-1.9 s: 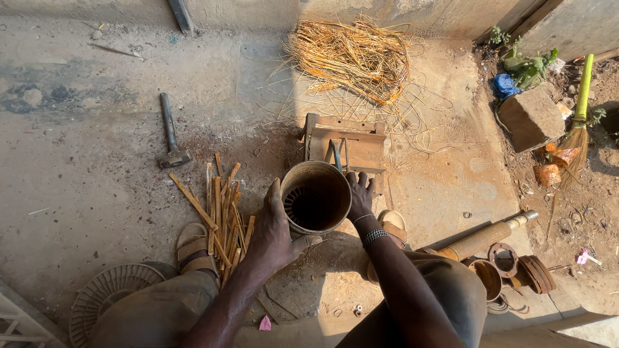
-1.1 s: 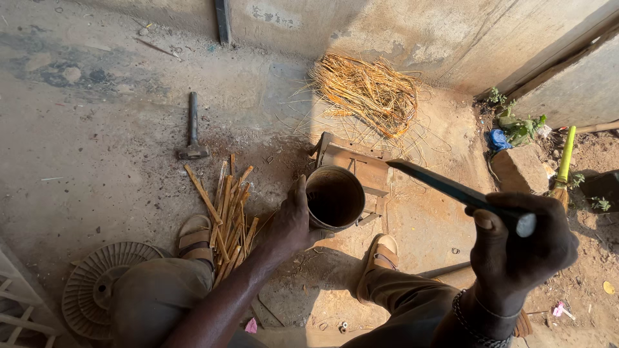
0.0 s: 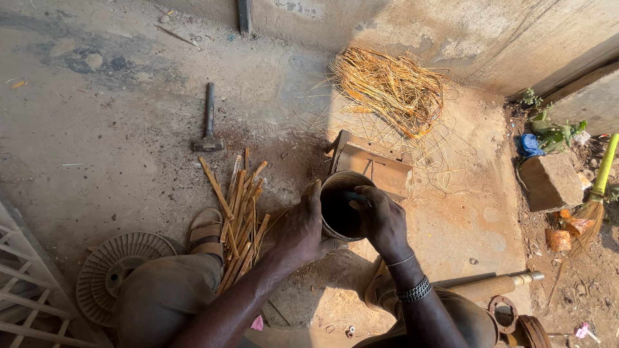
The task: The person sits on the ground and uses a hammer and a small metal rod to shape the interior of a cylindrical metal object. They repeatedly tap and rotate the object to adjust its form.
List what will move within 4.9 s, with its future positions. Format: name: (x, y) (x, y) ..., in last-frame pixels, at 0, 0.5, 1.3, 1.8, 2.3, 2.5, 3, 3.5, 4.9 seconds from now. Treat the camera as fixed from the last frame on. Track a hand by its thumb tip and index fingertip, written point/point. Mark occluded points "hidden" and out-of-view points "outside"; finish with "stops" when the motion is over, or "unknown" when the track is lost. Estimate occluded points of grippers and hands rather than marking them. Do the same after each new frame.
teal metal chisel rod: (354, 196) (354, 196) (365, 200) (359, 205) (369, 201) (371, 201) (354, 202) (352, 199) (363, 198)
right hand: (354, 202)/(367, 186) (357, 204)/(366, 191) (365, 205)/(376, 196) (361, 216)/(370, 212) (374, 210)/(389, 207) (379, 210)/(393, 204) (360, 214)/(365, 207) (358, 210)/(364, 202) (365, 206)/(373, 198)

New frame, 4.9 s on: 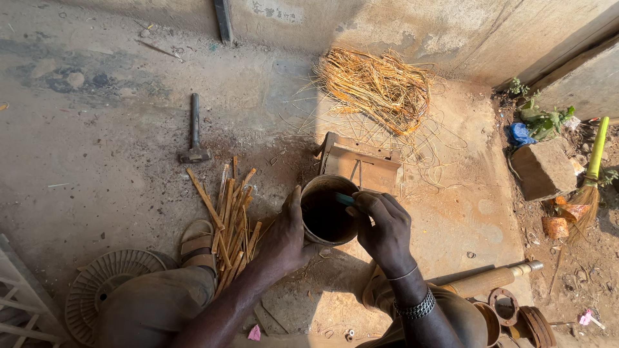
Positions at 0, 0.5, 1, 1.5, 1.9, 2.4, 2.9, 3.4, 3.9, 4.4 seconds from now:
teal metal chisel rod: (346, 199) (345, 203) (345, 203) (343, 200) (353, 201) (356, 202) (350, 205) (347, 203) (368, 200) (345, 204)
right hand: (348, 206)/(355, 198) (348, 211)/(354, 206) (350, 209)/(355, 200) (351, 205)/(357, 198) (363, 202)/(374, 200) (360, 205)/(371, 204) (355, 209)/(365, 206) (351, 206)/(360, 203) (375, 199)/(388, 199) (352, 209)/(359, 205)

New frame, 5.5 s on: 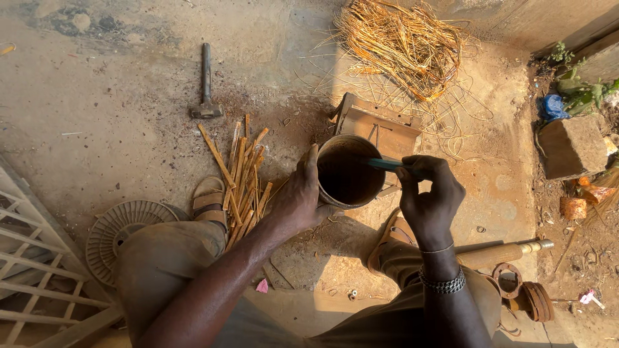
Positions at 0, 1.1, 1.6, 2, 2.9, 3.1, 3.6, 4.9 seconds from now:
teal metal chisel rod: (388, 165) (378, 165) (375, 166) (374, 168) (379, 165) (374, 165) (367, 162) (362, 175)
left hand: (340, 216)/(309, 146) (342, 217)/(311, 147) (340, 217)/(311, 147) (342, 216)/(311, 146) (344, 214)/(313, 146) (342, 214)/(313, 145) (345, 216)/(312, 146) (330, 212)/(327, 192)
right hand: (396, 167)/(410, 165) (382, 166)/(394, 165) (382, 168)/(390, 167) (383, 165)/(393, 164) (383, 163)/(397, 159) (381, 166)/(394, 160) (379, 163)/(388, 158) (362, 179)/(374, 165)

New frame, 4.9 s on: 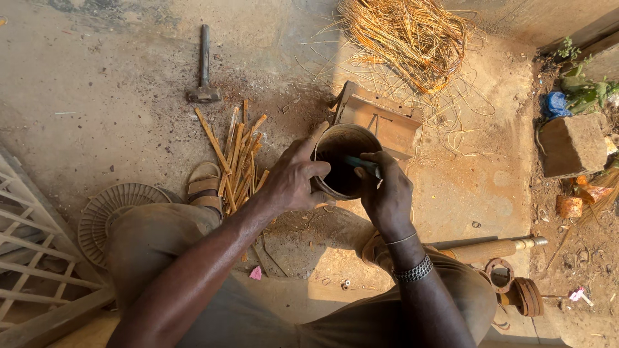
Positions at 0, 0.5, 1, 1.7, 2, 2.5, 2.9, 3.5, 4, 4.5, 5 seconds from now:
rusty hollow metal cylinder: (345, 161) (357, 164) (358, 167) (346, 166) (349, 164) (355, 164) (354, 162) stops
teal metal chisel rod: (361, 163) (388, 162) (388, 161) (358, 156) (363, 156) (379, 159) (367, 156) (373, 160) (363, 162) (370, 161) (357, 163)
left hand: (327, 201)/(324, 180) (347, 206)/(335, 185) (339, 209)/(331, 188) (334, 209)/(333, 178) (333, 208)/(335, 174) (334, 211)/(327, 150) (339, 208)/(330, 148) (339, 207)/(330, 148) (337, 206)/(328, 148) (344, 204)/(332, 147) (344, 207)/(332, 147)
right hand: (361, 168)/(373, 154) (392, 164)/(412, 161) (387, 157)/(401, 159) (371, 160)/(382, 161) (380, 157)/(391, 157) (387, 157)/(400, 161) (381, 155)/(393, 155) (390, 166)/(403, 177) (371, 171)/(383, 181) (380, 164)/(391, 171) (366, 173)/(372, 179)

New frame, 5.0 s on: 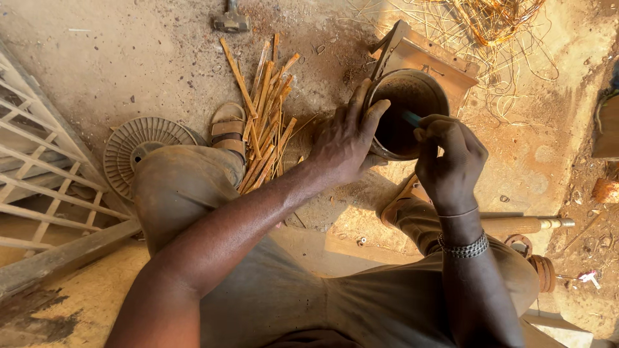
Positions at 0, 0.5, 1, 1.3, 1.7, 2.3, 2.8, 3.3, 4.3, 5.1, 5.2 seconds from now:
rusty hollow metal cylinder: (406, 114) (407, 114) (407, 113) (406, 114) (402, 114) (398, 112) (397, 111) (397, 113) (389, 108) (384, 110) (384, 111)
teal metal chisel rod: (412, 119) (415, 125) (431, 122) (429, 120) (426, 117) (418, 114) (417, 126) (442, 106) (432, 123) (430, 115) (435, 123)
left hand: (381, 166)/(382, 97) (380, 161)/(381, 96) (385, 163)/(382, 95) (377, 161)/(382, 94) (375, 159)/(378, 92) (376, 158)/(376, 92) (377, 159)/(377, 88) (413, 66)/(403, 32) (362, 75)/(367, 65) (360, 87)/(357, 63) (360, 89)/(360, 60)
right hand: (420, 132)/(428, 140) (424, 135)/(436, 146) (440, 127)/(454, 137) (435, 125)/(447, 135) (439, 124)/(449, 132) (430, 121)/(444, 123) (402, 123)/(420, 108) (427, 107)/(439, 101) (421, 126)/(443, 123) (417, 121)/(436, 120) (417, 123)/(437, 121)

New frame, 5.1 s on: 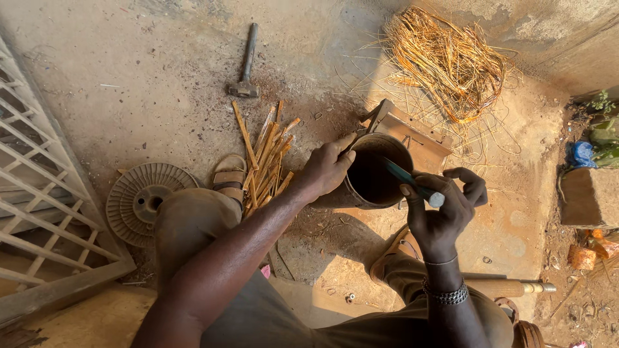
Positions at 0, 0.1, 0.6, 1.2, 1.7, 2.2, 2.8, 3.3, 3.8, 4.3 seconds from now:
teal metal chisel rod: (411, 181) (415, 187) (403, 180) (406, 176) (406, 172) (397, 179) (397, 174) (396, 172) (403, 174) (410, 173)
left hand: (353, 153)/(351, 134) (353, 154)/(353, 132) (353, 156)/(355, 133) (352, 148)/(360, 133) (352, 150)/(359, 134) (359, 210)/(362, 132) (356, 203)/(348, 127) (358, 205)/(351, 126) stops
right hand: (401, 185)/(416, 185) (401, 186)/(417, 186) (396, 183)/(411, 178) (397, 179)/(411, 175) (402, 177)/(413, 173) (390, 183)/(401, 177) (386, 178)/(397, 171) (388, 179)/(396, 173) (394, 180)/(405, 173) (406, 176)/(416, 174)

